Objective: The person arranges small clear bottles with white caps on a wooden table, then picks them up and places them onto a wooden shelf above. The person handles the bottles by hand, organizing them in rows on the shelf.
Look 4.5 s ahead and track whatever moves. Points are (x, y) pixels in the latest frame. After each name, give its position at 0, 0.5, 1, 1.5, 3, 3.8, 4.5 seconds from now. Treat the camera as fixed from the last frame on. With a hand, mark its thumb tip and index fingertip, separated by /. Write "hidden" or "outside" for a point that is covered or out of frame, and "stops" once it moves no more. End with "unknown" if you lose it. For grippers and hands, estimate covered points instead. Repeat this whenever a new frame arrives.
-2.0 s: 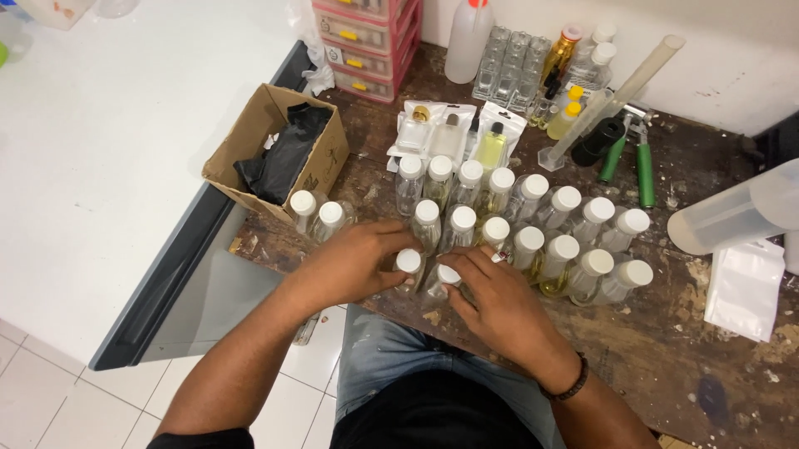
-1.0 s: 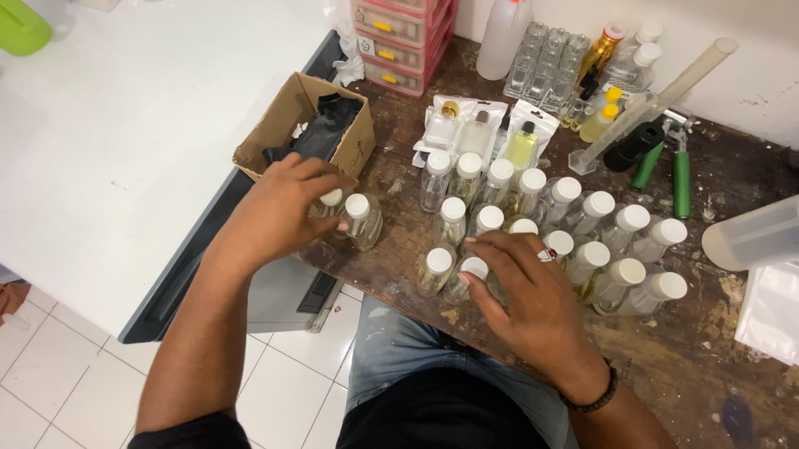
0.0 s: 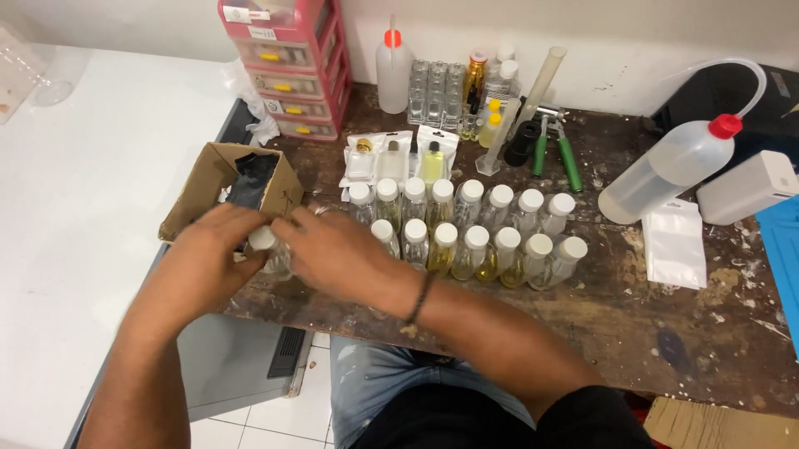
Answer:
clear white-capped bottle: (263, 247) (450, 271) (441, 294) stops
clear white-capped bottle: (382, 264) (490, 276) (467, 297) stops
left hand: (265, 257)/(274, 226) (454, 274)/(478, 241) (444, 304)/(456, 284) (351, 218)/(349, 189) (307, 243)/(317, 202) (497, 212)/(494, 188) (552, 206)/(543, 197)
right hand: (294, 255)/(279, 231) (487, 269)/(493, 238) (473, 298)/(471, 285) (545, 280)/(560, 259) (664, 243)/(647, 210) (604, 199)/(600, 189) (581, 216)/(575, 196)

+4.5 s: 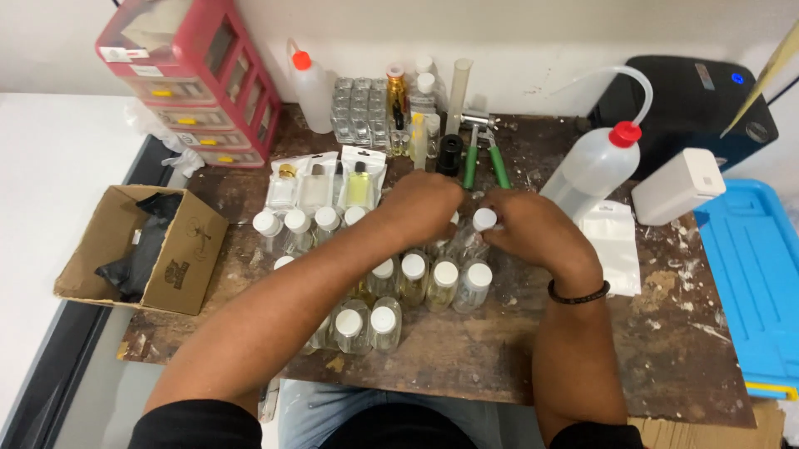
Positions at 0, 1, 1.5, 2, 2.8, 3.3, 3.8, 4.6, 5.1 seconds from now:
clear white-capped bottle: (473, 234) (548, 191) outside hidden outside outside outside hidden hidden
clear white-capped bottle: (446, 231) (511, 154) outside outside outside outside outside hidden hidden
clear white-capped bottle: (418, 229) (418, 229) (418, 229) (418, 229) (418, 229) (418, 229) (418, 229) (418, 229) (439, 204)
clear white-capped bottle: (386, 227) (386, 227) (386, 227) (386, 227) (386, 227) (386, 227) (386, 227) (390, 233) (393, 195)
left hand: (454, 228)/(447, 219) (509, 143)/(532, 112) unknown
right hand: (486, 236)/(482, 214) (569, 179)/(591, 143) unknown

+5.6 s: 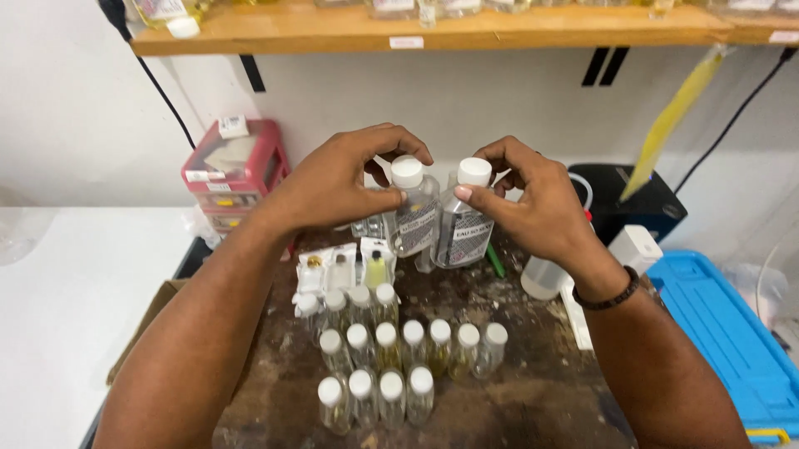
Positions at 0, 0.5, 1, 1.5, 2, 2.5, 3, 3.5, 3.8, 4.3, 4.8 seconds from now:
clear white-capped bottle: (463, 220) (363, 15) outside outside outside outside stops
clear white-capped bottle: (413, 212) outside outside outside outside hidden hidden hidden hidden hidden hidden
white-capped bottle of yellowish liquid: (386, 306) (386, 306) (386, 306) (386, 306) (386, 306) (386, 306) (386, 306) (390, 287) (394, 192) (338, 63) outside
clear white-capped bottle: (361, 307) (361, 307) (361, 307) (361, 307) (361, 307) (361, 307) (361, 307) (363, 277) (343, 160) (274, 17) outside
left hand: (399, 195)/(426, 157) outside outside outside outside (316, 71)/(322, 70) (356, 296)/(366, 280) (357, 274)/(367, 260) (327, 147)/(355, 126) (259, 8)/outside outside
right hand: (460, 189)/(472, 163) outside outside outside outside (344, 13)/(358, 8) (395, 284)/(382, 274) (400, 283)/(391, 272) (395, 178)/(402, 154) (336, 27)/(366, 7) outside

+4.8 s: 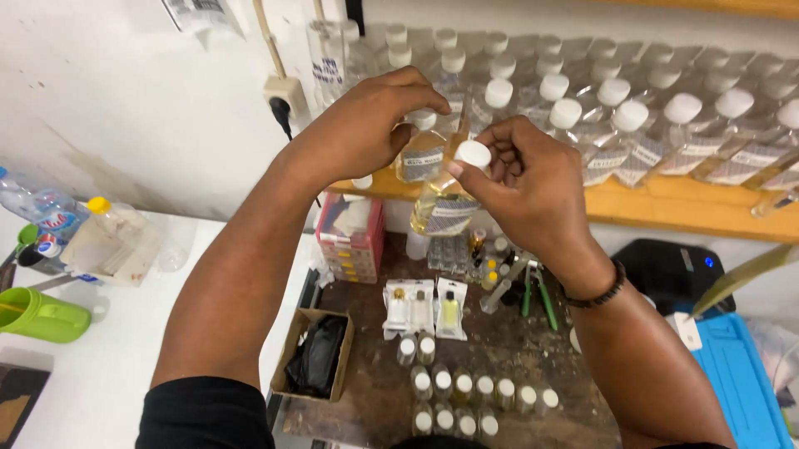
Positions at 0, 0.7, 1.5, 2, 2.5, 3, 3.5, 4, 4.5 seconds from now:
white-capped bottle of yellowish liquid: (448, 196) (431, 123) (440, 111) hidden hidden hidden (442, 110) hidden hidden
clear white-capped bottle: (421, 150) (391, 115) (398, 114) hidden hidden hidden (393, 106) hidden hidden
white-capped bottle of yellowish liquid: (427, 350) (427, 350) (427, 350) (427, 350) (423, 349) (436, 332) (470, 262) (457, 142) (444, 125)
clear white-capped bottle: (407, 352) (407, 352) (407, 352) (407, 350) (408, 348) (402, 317) (410, 256) (398, 148) (391, 131)
left hand: (403, 128)/(446, 112) (399, 87)/(404, 85) (403, 77)/(410, 79) (436, 294)/(447, 287) (405, 353)/(411, 336) (387, 317)/(404, 302) (389, 251)/(417, 233) (387, 121)/(406, 107) (392, 105)/(405, 96)
right hand: (454, 167)/(480, 148) (430, 98)/(453, 85) (443, 90)/(457, 64) (469, 299)/(467, 295) (433, 348)/(421, 341) (443, 327)/(444, 310) (480, 249)/(492, 226) (457, 110)/(469, 93) (447, 108)/(453, 88)

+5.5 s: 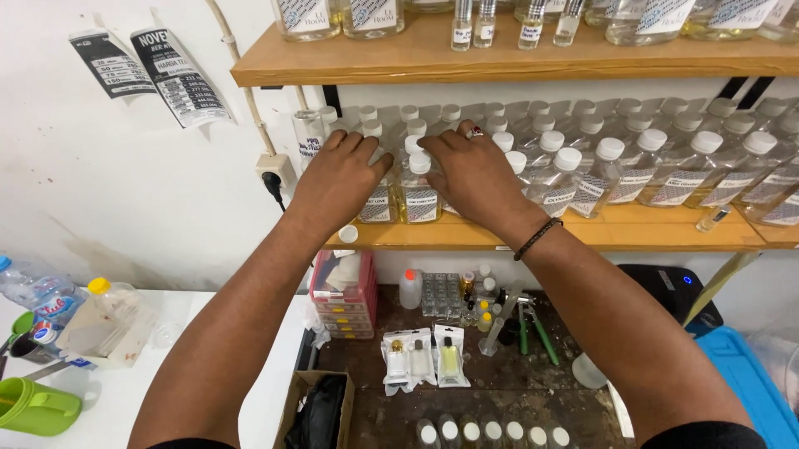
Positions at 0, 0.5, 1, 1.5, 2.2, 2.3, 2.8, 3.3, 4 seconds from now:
clear white-capped bottle: (428, 435) (428, 435) (428, 435) (428, 435) (423, 424) (418, 413) (422, 351) (484, 289) (621, 202)
clear white-capped bottle: (448, 432) (448, 432) (448, 432) (448, 432) (446, 418) (446, 407) (470, 360) (564, 295) (675, 199)
left hand: (373, 169)/(383, 161) (419, 202)/(434, 161) (415, 187)/(429, 164) (450, 309)/(444, 299) (420, 432)/(428, 409) (413, 416)/(424, 398) (410, 342)/(432, 329) (468, 281)/(499, 270) (627, 193)/(659, 175)
right hand: (433, 174)/(424, 146) (460, 185)/(450, 150) (467, 173)/(452, 156) (470, 290)/(473, 275) (452, 426)/(444, 408) (453, 409)/(446, 393) (471, 351)/(481, 332) (576, 286)/(597, 267) (685, 179)/(698, 161)

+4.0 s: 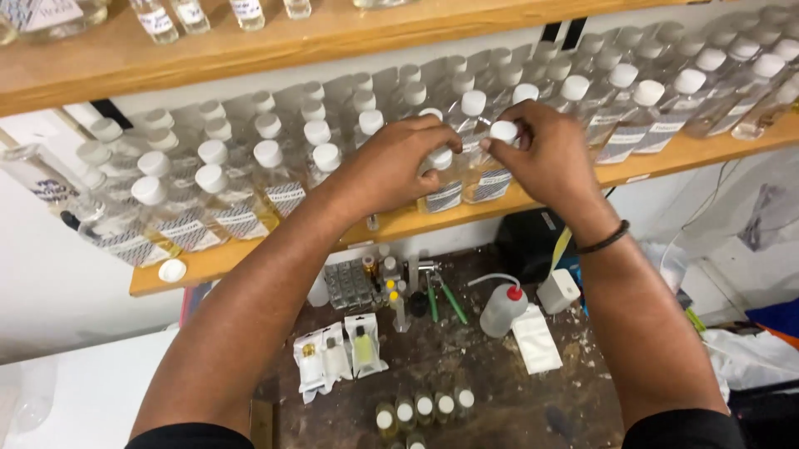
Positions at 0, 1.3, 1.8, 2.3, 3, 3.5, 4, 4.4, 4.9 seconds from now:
clear white-capped bottle: (439, 182) (432, 176) (467, 160) stops
clear white-capped bottle: (491, 168) (478, 159) (511, 143) stops
white-capped bottle of yellow liquid: (386, 422) (386, 422) (386, 422) (386, 422) (386, 422) (386, 422) (386, 422) (388, 419) (403, 337)
clear white-capped bottle: (404, 414) (404, 414) (404, 414) (404, 414) (404, 414) (404, 414) (404, 414) (407, 413) (428, 340)
left hand: (426, 179)/(453, 154) (424, 154)/(452, 137) (380, 177)/(394, 133) (346, 184)/(360, 116) (324, 189)/(346, 142) (407, 198)/(409, 168) (371, 381)/(374, 359) (380, 417)/(385, 392) (379, 333)/(399, 309)
right hand: (494, 148)/(504, 125) (452, 186)/(493, 137) (473, 188)/(501, 156) (455, 188)/(493, 164) (437, 190)/(483, 164) (456, 210)/(489, 192) (429, 375)/(426, 365) (407, 411)/(401, 401) (421, 328)/(427, 304)

